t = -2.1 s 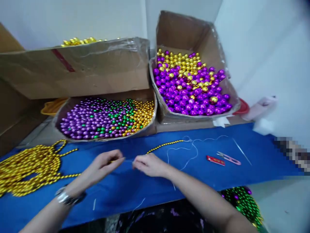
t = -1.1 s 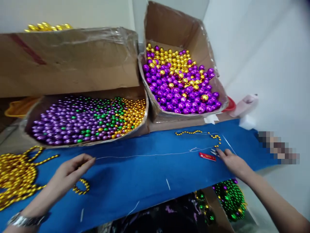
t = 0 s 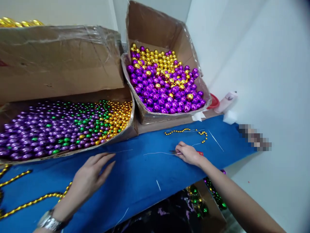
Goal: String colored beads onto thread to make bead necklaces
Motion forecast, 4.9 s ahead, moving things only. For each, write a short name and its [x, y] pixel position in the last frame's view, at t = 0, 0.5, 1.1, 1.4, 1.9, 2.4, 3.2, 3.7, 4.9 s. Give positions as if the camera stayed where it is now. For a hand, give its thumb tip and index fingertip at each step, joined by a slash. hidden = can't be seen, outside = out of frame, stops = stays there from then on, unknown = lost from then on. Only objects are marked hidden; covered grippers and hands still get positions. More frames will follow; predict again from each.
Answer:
short gold bead strand with thread: [189, 130] [190, 130] [192, 129] [193, 129] [195, 129] [191, 129] stops
long gold bead strand: [15, 204] [68, 186] stops
pink thread snips: [176, 153] [240, 195] [236, 197] [230, 191] [210, 156] [210, 159] stops
long metal needle: [217, 141] [217, 141] [217, 141] [217, 141] [217, 141] [213, 135] [218, 164] [217, 172] [217, 178]
left hand: [113, 165]/[116, 156] [217, 178]/[217, 182] [239, 187]/[235, 190] [233, 187]/[237, 192] [228, 167]/[223, 172] [204, 157]/[202, 160] [198, 159]/[197, 159] stops
right hand: [176, 155]/[176, 152] [238, 199]/[231, 196] [250, 205]/[242, 195] [242, 196]/[237, 193] [218, 160]/[218, 154] [217, 140]/[219, 137] [212, 162]/[213, 160] [208, 167]/[210, 162] [205, 169]/[208, 163]

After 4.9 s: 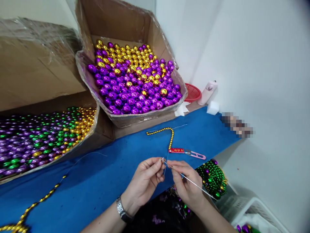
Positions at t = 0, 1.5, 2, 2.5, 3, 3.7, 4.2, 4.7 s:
short gold bead strand with thread: [165, 129] [178, 128] [168, 141] [169, 135] stops
long metal needle: [189, 180] outside [114, 88] [102, 140] [76, 147] [88, 146] [102, 143] [111, 141]
small green bead: hidden hidden hidden hidden [53, 130] [67, 131] [75, 128] [91, 128]
left hand: [163, 161]/[165, 162] [148, 131]/[147, 137] [128, 167]/[126, 167] [70, 135]/[67, 136] [46, 127]/[58, 126] [64, 130]/[63, 128] [72, 127]/[72, 127] [88, 129]/[87, 123]
right hand: [174, 173]/[172, 168] [202, 6]/[203, 12] [131, 104]/[131, 103] [122, 149]/[118, 149] [107, 155]/[99, 154] [116, 155]/[108, 154] [125, 151]/[118, 150] [130, 151]/[123, 149]

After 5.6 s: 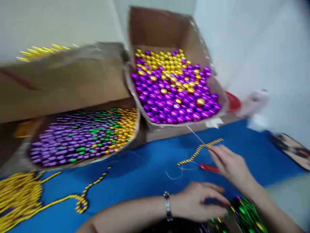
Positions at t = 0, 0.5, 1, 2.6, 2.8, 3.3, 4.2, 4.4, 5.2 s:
long metal needle: [201, 140] [168, 153] [143, 156] [180, 136] [182, 133] [162, 142] [153, 151] [150, 152] [147, 157]
small green bead: hidden hidden [112, 135] [183, 142] [186, 139] [167, 146] [158, 154] [155, 156] [152, 160]
large gold bead: hidden hidden hidden hidden [174, 90] [141, 123] [134, 142] [130, 145] [125, 149]
left hand: [222, 210]/[226, 200] [93, 139]/[94, 139] [109, 135]/[115, 132] [199, 97]/[201, 94] [177, 89]/[180, 85] [138, 119]/[141, 114] [137, 146]/[135, 136] [133, 148]/[132, 139] [127, 151]/[128, 141]
right hand: [209, 153]/[204, 148] [178, 165]/[173, 158] [156, 166]/[149, 163] [188, 147]/[183, 147] [190, 146]/[184, 144] [174, 154]/[167, 150] [165, 161]/[159, 157] [163, 162]/[157, 159] [159, 166]/[153, 165]

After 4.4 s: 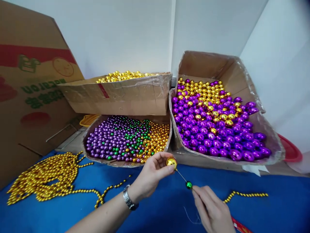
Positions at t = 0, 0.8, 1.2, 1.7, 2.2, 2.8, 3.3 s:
long metal needle: [183, 178] [179, 182] [179, 182] [178, 179] [176, 178] stops
small green bead: [189, 185] [184, 188] [183, 188] [188, 190] [186, 189] [186, 190] [184, 191]
large gold bead: [171, 164] [168, 166] [171, 173] [180, 181] [178, 180] [178, 181] [176, 182]
left hand: [175, 168]/[173, 158] [170, 170]/[170, 159] [175, 179]/[176, 166] [135, 152]/[136, 155] [148, 146]/[149, 144] [137, 145]/[141, 143] [147, 158]/[150, 157]
right hand: [198, 197]/[190, 190] [193, 200]/[185, 194] [192, 200]/[185, 194] [196, 202]/[190, 194] [194, 201]/[186, 192] [194, 201]/[187, 194] [192, 203]/[185, 195]

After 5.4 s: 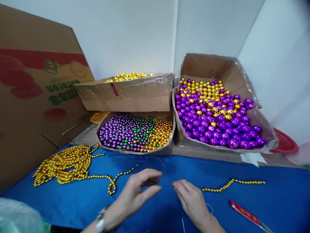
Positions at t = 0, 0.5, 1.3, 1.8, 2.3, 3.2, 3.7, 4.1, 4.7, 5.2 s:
long metal needle: hidden [170, 173] [164, 186] [175, 182] [178, 184] [175, 187] [175, 185] [174, 184] [172, 188] [165, 164]
very large green bead: hidden hidden [135, 169] [148, 177] [148, 177] [161, 176] [161, 175] [160, 175] [164, 177] [175, 175]
right hand: [177, 187]/[171, 185] [179, 187]/[173, 184] [180, 201]/[172, 193] [191, 197]/[184, 189] [196, 194]/[188, 186] [186, 195]/[179, 191] [185, 194]/[178, 190] [185, 193]/[179, 190] [177, 192]/[172, 194] [185, 188]/[180, 185]

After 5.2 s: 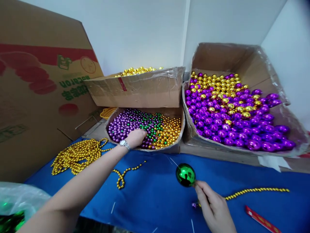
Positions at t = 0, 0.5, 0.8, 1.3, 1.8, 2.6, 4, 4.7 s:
long metal needle: [174, 162] [176, 158] [178, 160] [180, 160] [197, 163] [207, 156] [196, 166] [191, 170]
very large green bead: [186, 175] [185, 170] [186, 171] [188, 171] [191, 172] [199, 186] stops
small gold bead: hidden [164, 143] [171, 150] [176, 153] hidden hidden hidden hidden
large purple bead: hidden hidden hidden hidden hidden [206, 111] [181, 144] [180, 155]
left hand: [145, 137]/[146, 138] [162, 141]/[165, 139] [169, 150]/[171, 146] [177, 155]/[177, 150] [192, 161]/[193, 163] [202, 116]/[205, 114] [180, 139]/[184, 136] [183, 157]/[182, 149]
right hand: [198, 190]/[192, 186] [201, 186]/[194, 184] [203, 187]/[196, 185] [205, 187]/[198, 180] [205, 176]/[199, 166] [212, 168]/[203, 167] [211, 184]/[203, 176] [203, 185]/[195, 177]

